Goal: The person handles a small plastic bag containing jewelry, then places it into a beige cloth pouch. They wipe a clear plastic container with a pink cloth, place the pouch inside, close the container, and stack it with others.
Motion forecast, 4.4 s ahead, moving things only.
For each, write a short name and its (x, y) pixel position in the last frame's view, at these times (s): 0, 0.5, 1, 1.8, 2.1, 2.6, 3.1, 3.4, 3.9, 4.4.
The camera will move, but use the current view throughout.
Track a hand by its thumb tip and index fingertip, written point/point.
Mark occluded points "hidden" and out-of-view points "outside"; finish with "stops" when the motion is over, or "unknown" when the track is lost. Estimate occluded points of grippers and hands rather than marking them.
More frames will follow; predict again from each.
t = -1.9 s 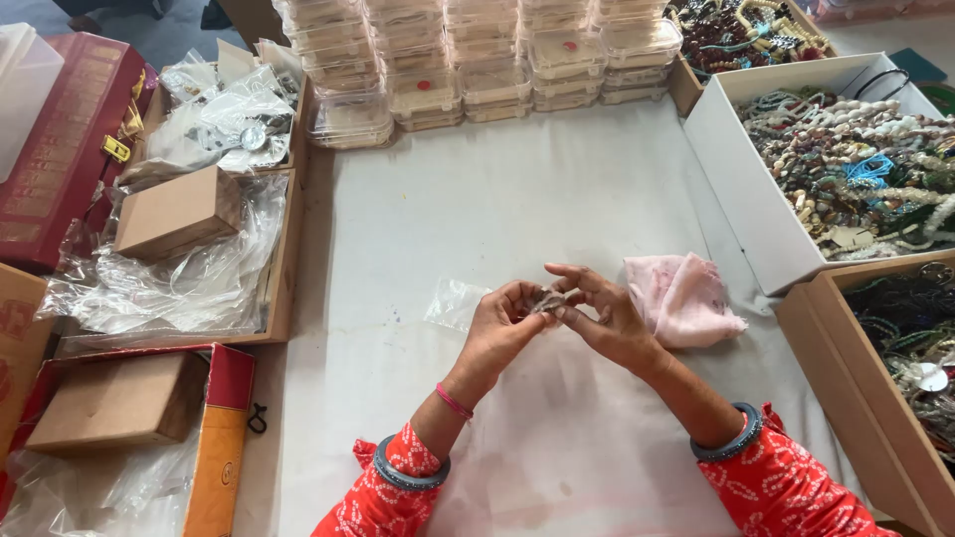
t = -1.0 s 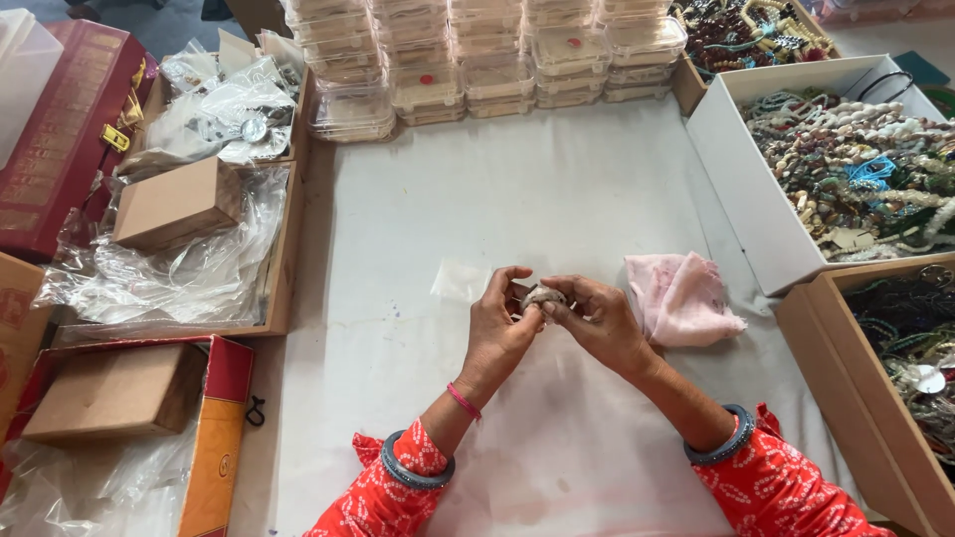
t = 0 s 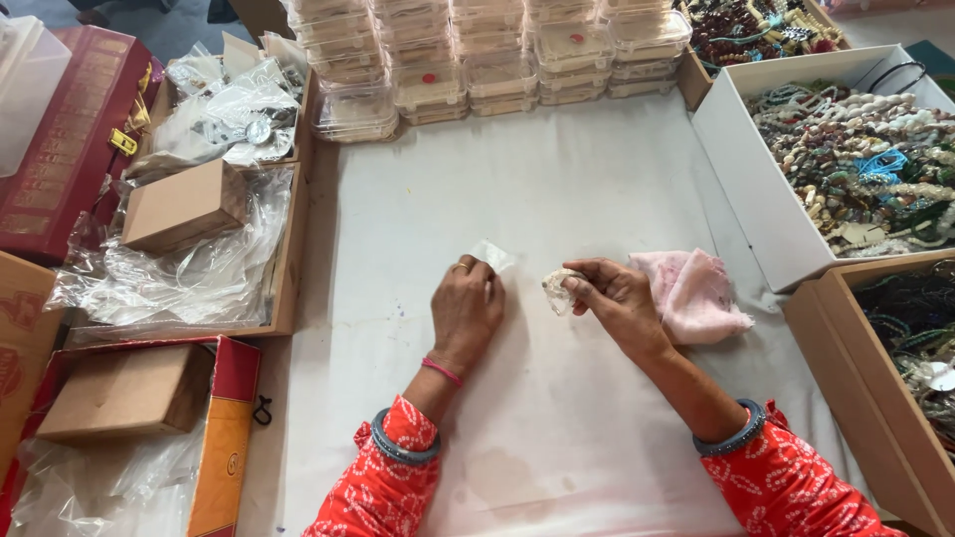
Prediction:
small clear plastic bag: (489, 260) (520, 278) (524, 283) (539, 293) (529, 287) (537, 290) (533, 286) (522, 286) (521, 283) (533, 279)
left hand: (494, 278)/(489, 280) (532, 292)/(528, 299) (537, 301)/(530, 305) (538, 304)/(532, 310) (538, 303)/(530, 309) (542, 306)/(535, 310) (542, 303)/(535, 305) (539, 301)/(536, 298) stops
right hand: (571, 281)/(563, 268) (561, 289)/(558, 276) (560, 295)/(563, 283) (557, 297)/(560, 284) (549, 300)/(546, 284) (552, 299)/(559, 287) (553, 298)/(550, 282) stops

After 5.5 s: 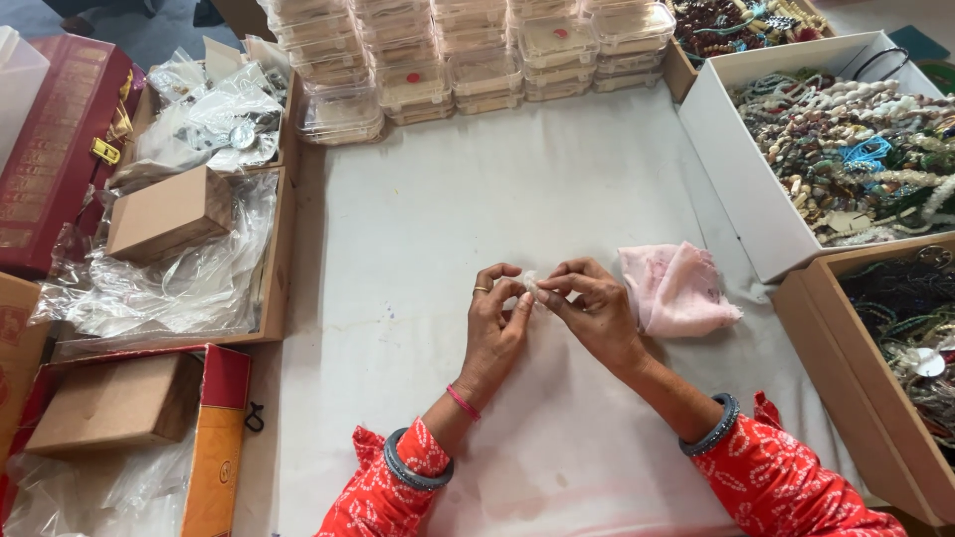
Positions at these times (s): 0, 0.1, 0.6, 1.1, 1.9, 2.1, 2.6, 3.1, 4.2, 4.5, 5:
pale beaded jewelry piece: (537, 291) (538, 291) (545, 289) (546, 293) (539, 292) (545, 296) (559, 306) (567, 299) (555, 299) (554, 301) (542, 306)
small clear plastic bag: (527, 283) (530, 283) (536, 287) (539, 288) (529, 283) (534, 286) (559, 303) (568, 296) (553, 294) (554, 296) (544, 293)
left hand: (529, 294)/(531, 296) (533, 298)/(534, 300) (541, 305)/(546, 302) (536, 304)/(534, 302) (521, 291)/(523, 297) (535, 300)/(534, 301) (514, 286)/(509, 260) (524, 293)/(515, 264) (534, 322)/(540, 301) (533, 324)/(542, 296) (526, 300)/(531, 294)
right hand: (542, 297)/(539, 286) (544, 294)/(543, 285) (546, 294)/(535, 274) (548, 290)/(553, 281) (538, 302)/(534, 278) (544, 293)/(550, 287) (558, 276)/(567, 276) (575, 279)/(572, 255) (581, 266)/(575, 247) (579, 280)/(575, 268) (580, 271)/(563, 265)

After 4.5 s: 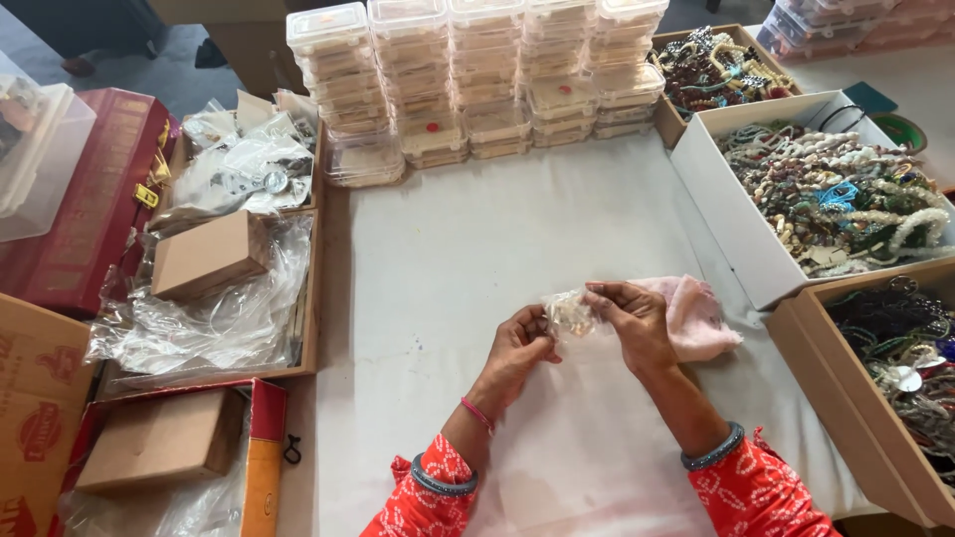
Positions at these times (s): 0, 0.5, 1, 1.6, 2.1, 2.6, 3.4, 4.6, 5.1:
pale beaded jewelry piece: (570, 316) (566, 319) (573, 323) (554, 338) (530, 327) (553, 322) (537, 311) (526, 344) (526, 344)
small clear plastic bag: (570, 312) (568, 307) (572, 310) (552, 329) (529, 314) (554, 316) (545, 306) (534, 342) (534, 342)
left hand: (551, 338)/(559, 311) (547, 316)/(550, 309) (563, 337)/(571, 329) (544, 317)/(559, 316) (518, 304)/(533, 304) (541, 310)/(544, 297) (470, 318)/(458, 293) outside outside
right hand: (594, 296)/(589, 285) (597, 288)/(579, 282) (594, 295)/(597, 299) (572, 308)/(570, 315) (558, 327)/(560, 327) (575, 305)/(573, 303) (564, 294)/(564, 275) unknown

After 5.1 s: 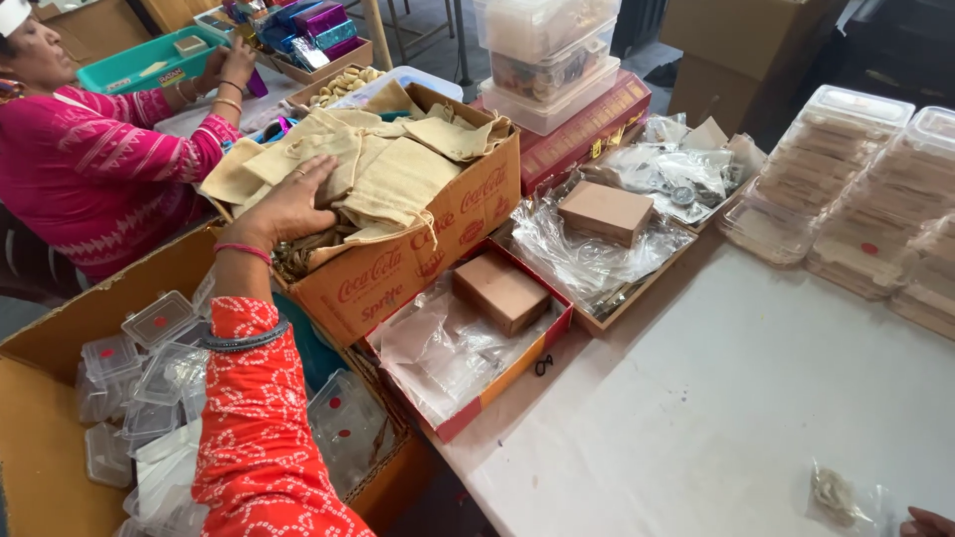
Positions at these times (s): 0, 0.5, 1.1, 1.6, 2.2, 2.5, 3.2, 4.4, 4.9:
pale beaded jewelry piece: (833, 492) (833, 492) (833, 492) (833, 492) (852, 510) (869, 497) (837, 521) hidden hidden
small clear plastic bag: (848, 500) (848, 500) (848, 500) (848, 500) (867, 517) (883, 512) (850, 531) (836, 529) hidden
beige drawstring cloth pouch: (310, 152) (301, 127) (729, 437) (723, 426) (750, 436) (754, 439) (773, 452) (784, 455) (775, 483)
left hand: (331, 215)/(336, 159) (246, 111)/(269, 114) (707, 365)/(701, 333) (771, 483)/(755, 463) (785, 452)/(777, 454) (788, 465)/(784, 463) (809, 497)/(801, 494) (813, 508)/(809, 504) outside

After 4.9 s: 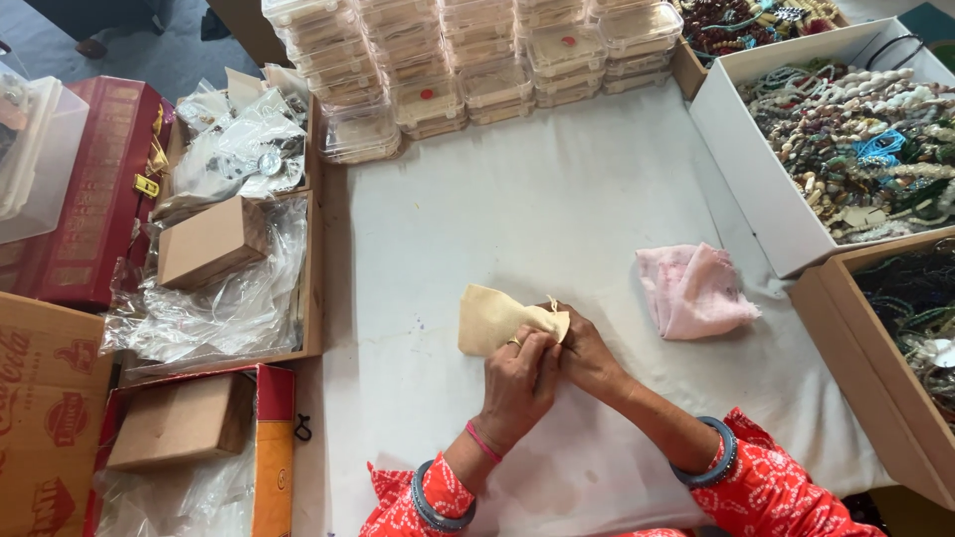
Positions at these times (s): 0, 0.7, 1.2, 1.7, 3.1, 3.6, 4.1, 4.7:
beige drawstring cloth pouch: (509, 324) (530, 315) (521, 297) (529, 306) (513, 322) (529, 313) (523, 322) (523, 322)
left hand: (555, 345)/(551, 343) (511, 312)/(511, 291) (536, 325)/(536, 313) (556, 340)/(558, 328) (542, 327)/(547, 319) (558, 378)/(562, 384) (492, 323)/(493, 309) (577, 329)/(568, 275)
right hand: (538, 333)/(531, 315) (562, 312)/(552, 314) (555, 318)/(546, 304) (561, 318)/(550, 311) (535, 328)/(537, 292) (553, 308)/(545, 294) (578, 295)/(571, 282) (591, 290)/(588, 283)

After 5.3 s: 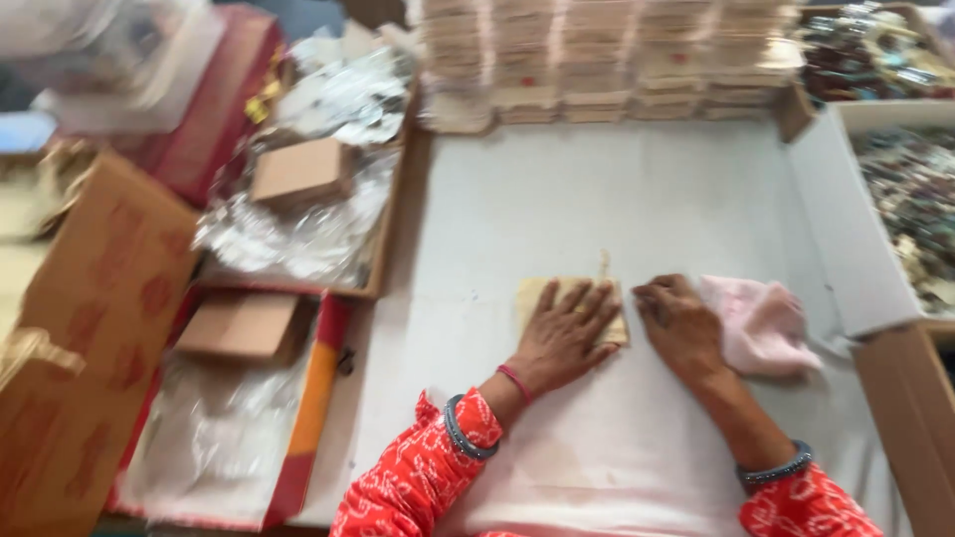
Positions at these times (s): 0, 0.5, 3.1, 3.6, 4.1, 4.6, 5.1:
beige drawstring cloth pouch: (571, 313) (571, 313) (571, 313) (571, 313) (565, 329) (433, 378) (444, 396)
clear plastic container: hidden hidden hidden hidden hidden (36, 395) (571, 301)
left hand: (612, 349)/(612, 298) (392, 390)/(387, 349) unknown
right hand: (637, 303)/(634, 293) (638, 287)/(634, 280) (647, 301)/(646, 295) (642, 302)/(640, 297) (594, 327)/(610, 276) (462, 359)/(454, 313) (694, 352)/(725, 303)

